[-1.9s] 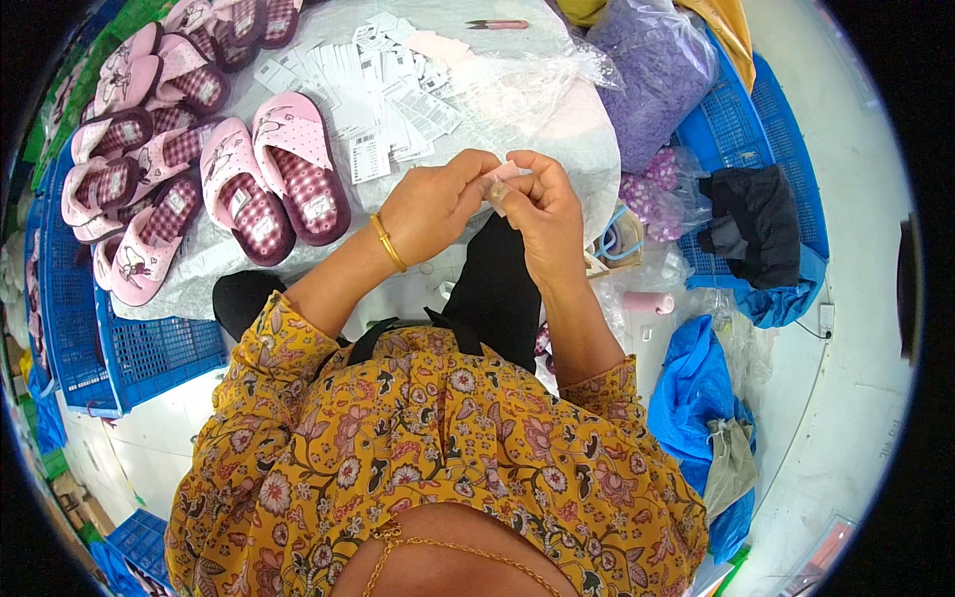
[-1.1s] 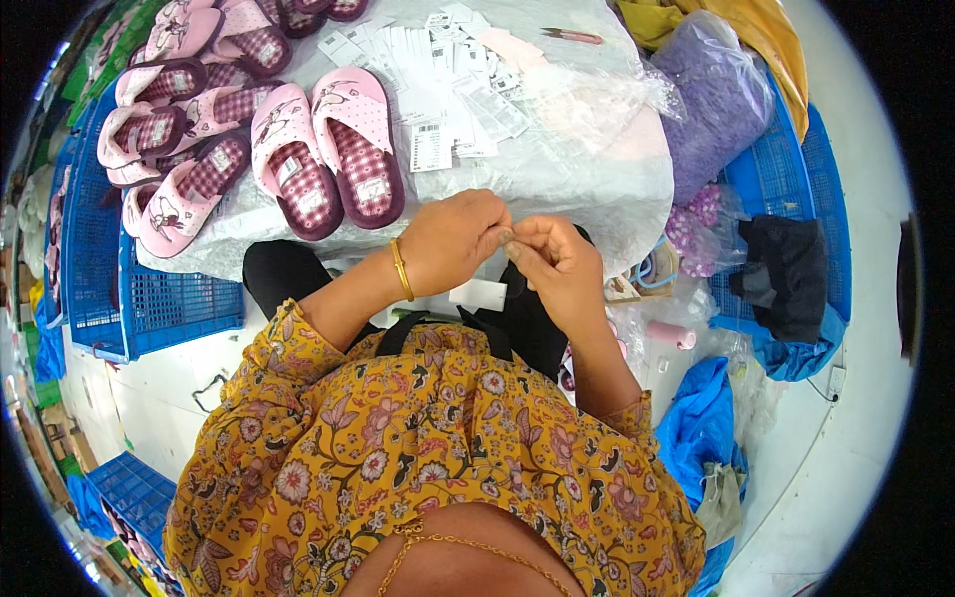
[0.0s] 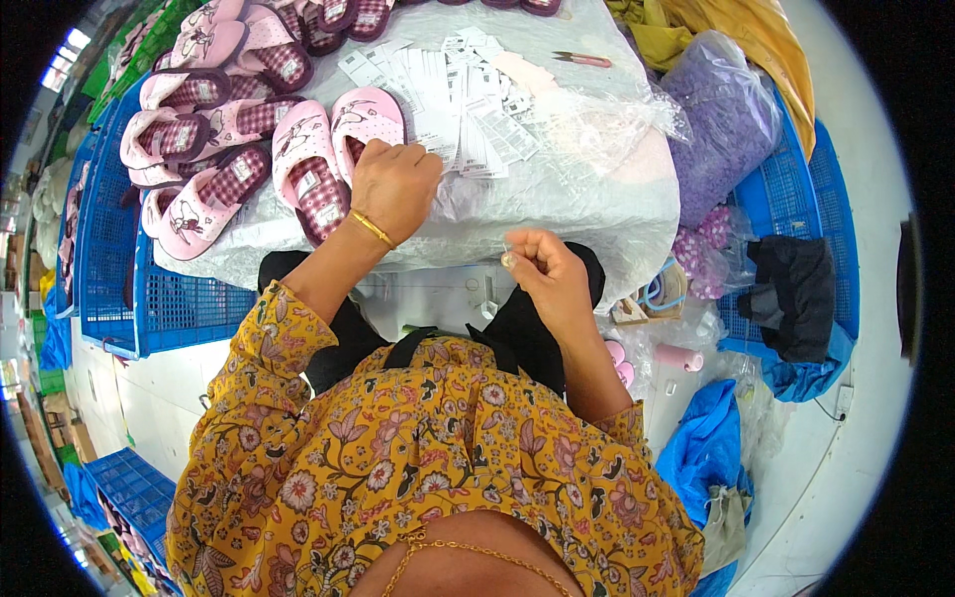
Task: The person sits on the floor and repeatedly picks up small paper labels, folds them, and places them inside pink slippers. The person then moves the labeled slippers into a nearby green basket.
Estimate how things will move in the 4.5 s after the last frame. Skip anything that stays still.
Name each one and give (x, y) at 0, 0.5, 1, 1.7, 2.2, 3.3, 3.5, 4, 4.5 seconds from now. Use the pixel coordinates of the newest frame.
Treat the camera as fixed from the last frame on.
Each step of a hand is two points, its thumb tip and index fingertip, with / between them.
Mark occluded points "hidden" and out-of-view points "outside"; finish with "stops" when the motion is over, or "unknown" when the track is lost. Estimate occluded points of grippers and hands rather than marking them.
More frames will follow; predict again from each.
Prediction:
long white printed label: (431, 149) (465, 213) (459, 229) (458, 266) (468, 250) (480, 278) (480, 281) (495, 284) (499, 278)
left hand: (431, 178)/(428, 179) (444, 284)/(454, 267) (445, 248)/(449, 243) (460, 243)/(455, 225) (464, 243)/(463, 240) (478, 247)/(472, 243) (480, 155)/(468, 153) (485, 127)/(498, 101) (478, 114)/(480, 102)
right hand: (507, 259)/(508, 243) (480, 206)/(479, 203) (488, 227)/(489, 218) (489, 241)/(491, 232) (489, 249)/(497, 227) (486, 262)/(493, 249) (501, 251)/(505, 238) (509, 254)/(513, 242) (520, 259)/(522, 247)

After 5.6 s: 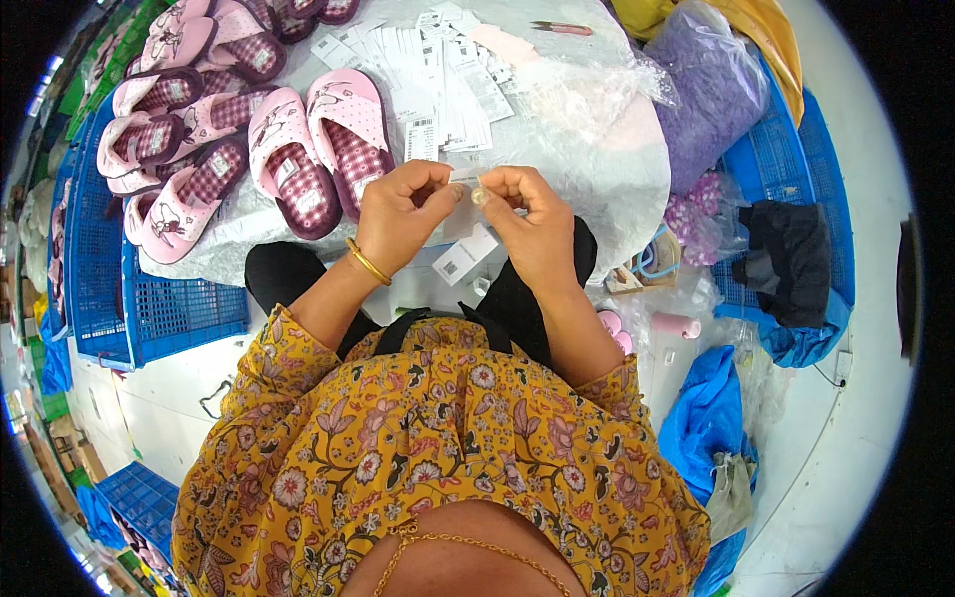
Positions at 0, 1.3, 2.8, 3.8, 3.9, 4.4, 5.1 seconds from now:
pink paper tag: hidden hidden hidden (497, 241) (496, 242) (487, 252) (442, 238)
long white printed label: (464, 255) (455, 253) (476, 239) (450, 231) (449, 232) (436, 241) (388, 236)
small white paper label: (466, 178) (477, 209) hidden hidden hidden hidden hidden
small white paper label: hidden hidden (426, 16) (498, 142) (497, 145) (469, 230) (419, 215)
left hand: (455, 191)/(452, 182) (472, 204)/(466, 201) (420, 20)/(406, 19) (471, 147)/(476, 138) (470, 148)/(477, 140) (454, 185)/(450, 182) (324, 168)/(328, 159)
right hand: (479, 197)/(488, 177) (481, 218)/(492, 200) (498, 234)/(500, 225) (487, 158)/(498, 133) (486, 159)/(497, 136) (479, 202)/(489, 182) (450, 181)/(447, 168)

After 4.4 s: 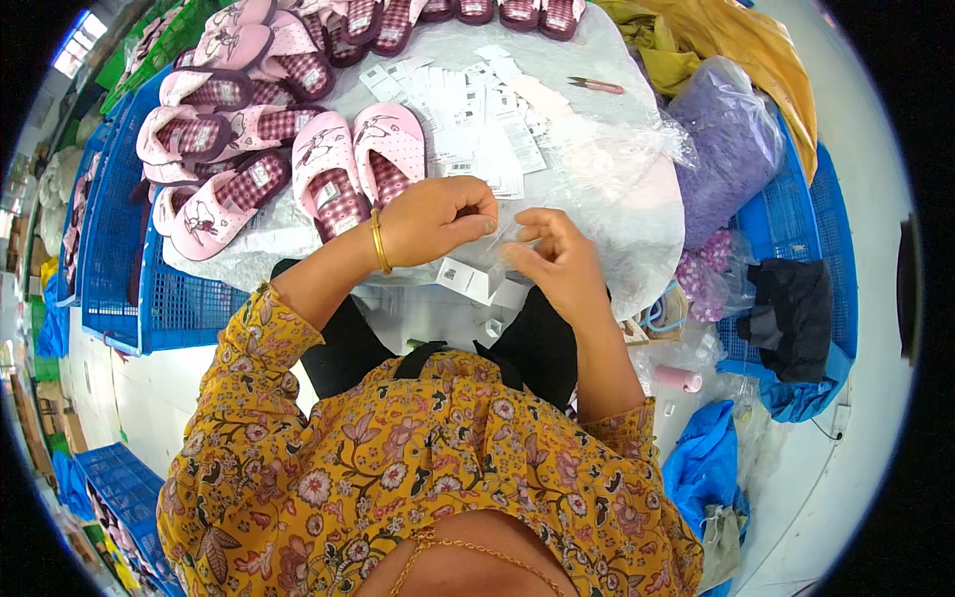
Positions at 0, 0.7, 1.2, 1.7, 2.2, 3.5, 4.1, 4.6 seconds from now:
pair of pink slippers: (358, 167) (358, 167) (358, 167) (358, 167) (358, 167) (375, 181) (375, 182) (360, 182)
pink paper tag: (510, 294) (473, 277) (445, 270) (427, 259) (386, 226) (401, 278) (401, 274) (396, 270)
long white printed label: (464, 279) (423, 269) (400, 268) (387, 267) (392, 261) (426, 278) stops
small white paper label: (495, 272) (454, 253) (435, 255) (403, 239) (369, 228) hidden hidden hidden
left hand: (488, 228)/(484, 225) (367, 196)/(372, 187) (351, 198)/(349, 192) (389, 262)/(390, 221) (424, 285)/(424, 227) (377, 183)/(385, 177) (383, 181)/(392, 176) (356, 175)/(363, 165)
right hand: (509, 247)/(519, 229) (486, 225)/(485, 212) (473, 199)/(475, 180) (419, 115)/(417, 107) (392, 76)/(386, 74) (405, 207)/(414, 188) (402, 196)/(414, 184) (377, 192)/(380, 186)

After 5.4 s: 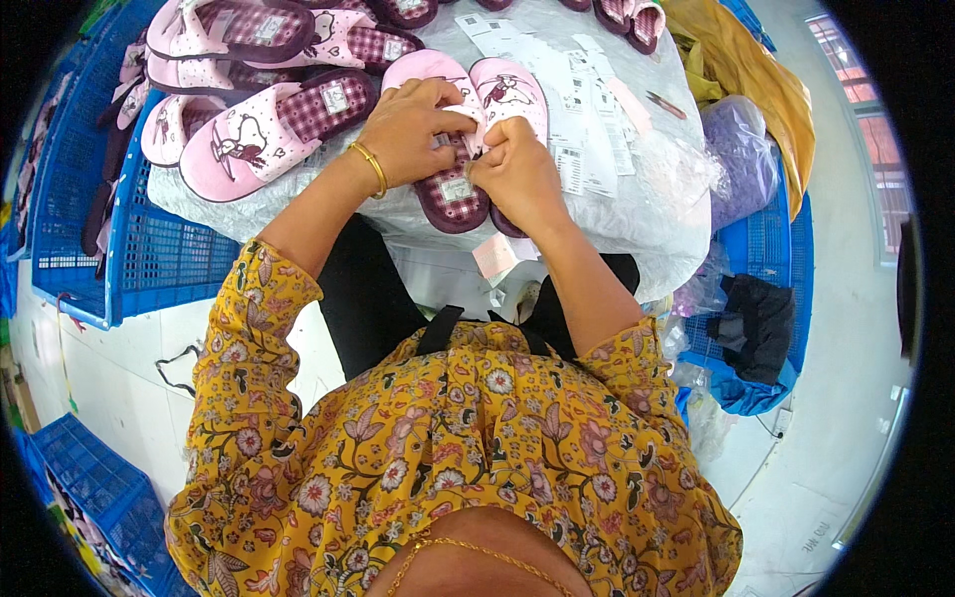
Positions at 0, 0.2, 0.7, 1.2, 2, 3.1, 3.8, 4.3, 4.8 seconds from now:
pink paper tag: (494, 257) (498, 255) (499, 255) (499, 255) (490, 250) (488, 241) (521, 217) (512, 204) (505, 213)
long white printed label: (522, 254) (528, 249) (534, 244) (534, 243) (521, 242) (498, 257) (538, 244) (534, 228) (528, 232)
left hand: (446, 148)/(468, 127) (449, 149)/(472, 128) (449, 150)/(469, 126) (449, 148)/(470, 127) (451, 139)/(466, 132) (452, 111)/(448, 102) (477, 135)/(476, 135) (500, 162)/(512, 153) (499, 166)/(514, 150)
right hand: (478, 167)/(493, 145) (482, 164)/(499, 142) (480, 165)/(497, 145) (479, 169)/(496, 146) (472, 154)/(495, 138) (500, 254)/(518, 239) (534, 195)/(537, 184) (528, 176)/(538, 166) (524, 179)/(527, 167)

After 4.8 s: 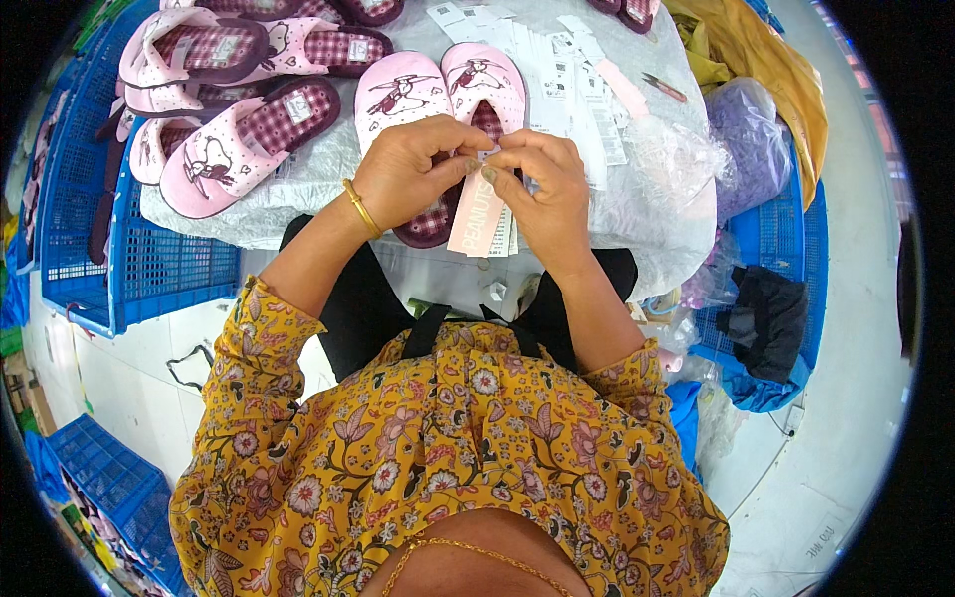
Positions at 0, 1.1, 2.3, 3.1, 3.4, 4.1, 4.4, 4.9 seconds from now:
pair of pink slippers: (443, 119) (443, 119) (443, 119) (447, 133) (527, 7) outside outside hidden
pair of pink slippers: (624, 12) (624, 12) (624, 12) (624, 12) (624, 12) (611, 0) (612, 1) (526, 57)
pink paper tag: (476, 213) (491, 223) (496, 229) (519, 230) hidden hidden hidden hidden
long white printed label: (501, 233) hidden (471, 239) hidden hidden hidden hidden hidden
left hand: (468, 164)/(483, 146) (470, 173)/(483, 153) (472, 177)/(484, 154) (349, 133)/(345, 121) (351, 140)/(345, 127) (338, 170)/(335, 156) (337, 172)/(334, 158) (339, 141)/(333, 122)
right hand: (495, 176)/(498, 164) (493, 180)/(498, 167) (487, 187)/(495, 179) (472, 130)/(474, 102) outside outside outside (557, 61)/(566, 22)

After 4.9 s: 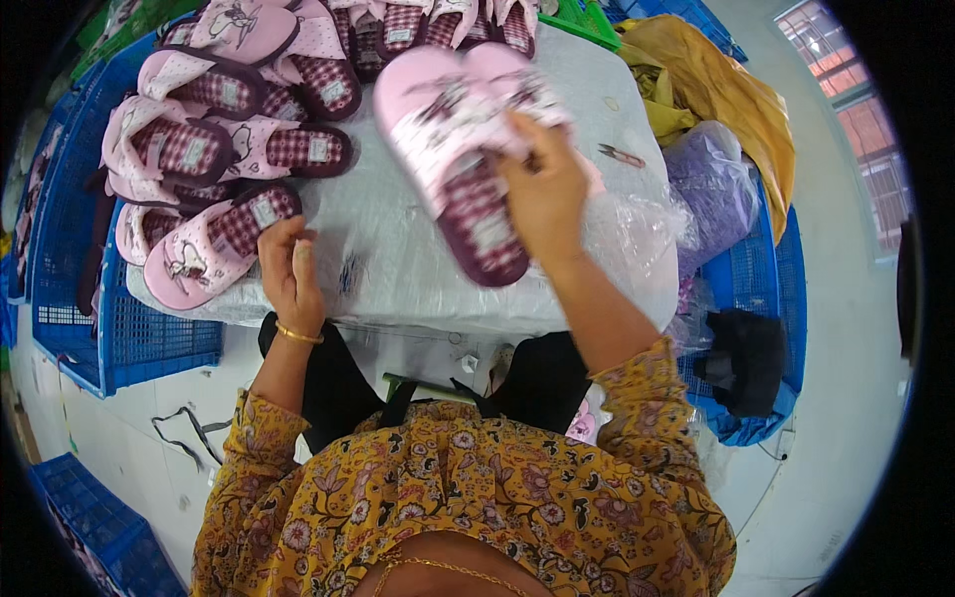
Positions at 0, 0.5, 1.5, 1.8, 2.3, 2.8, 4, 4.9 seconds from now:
pair of pink slippers: (477, 152) (410, 231) stops
pink paper tag: (573, 163) (573, 163) (571, 162) (503, 275) (590, 241) (617, 258) (594, 299) (531, 358)
left hand: (304, 244)/(298, 224) (298, 229)/(288, 209) (294, 212)/(281, 196) (485, 253)/(487, 243) (600, 229)/(587, 233) (627, 250)/(616, 252) (587, 286)/(588, 285) (553, 339)/(550, 352)
right hand: (506, 158)/(514, 116) (478, 195)/(493, 168) (585, 169)/(582, 169) (550, 279)/(550, 274) (608, 320)/(611, 310) (584, 363)/(585, 361) (582, 347)/(582, 329) (556, 367)/(562, 361)

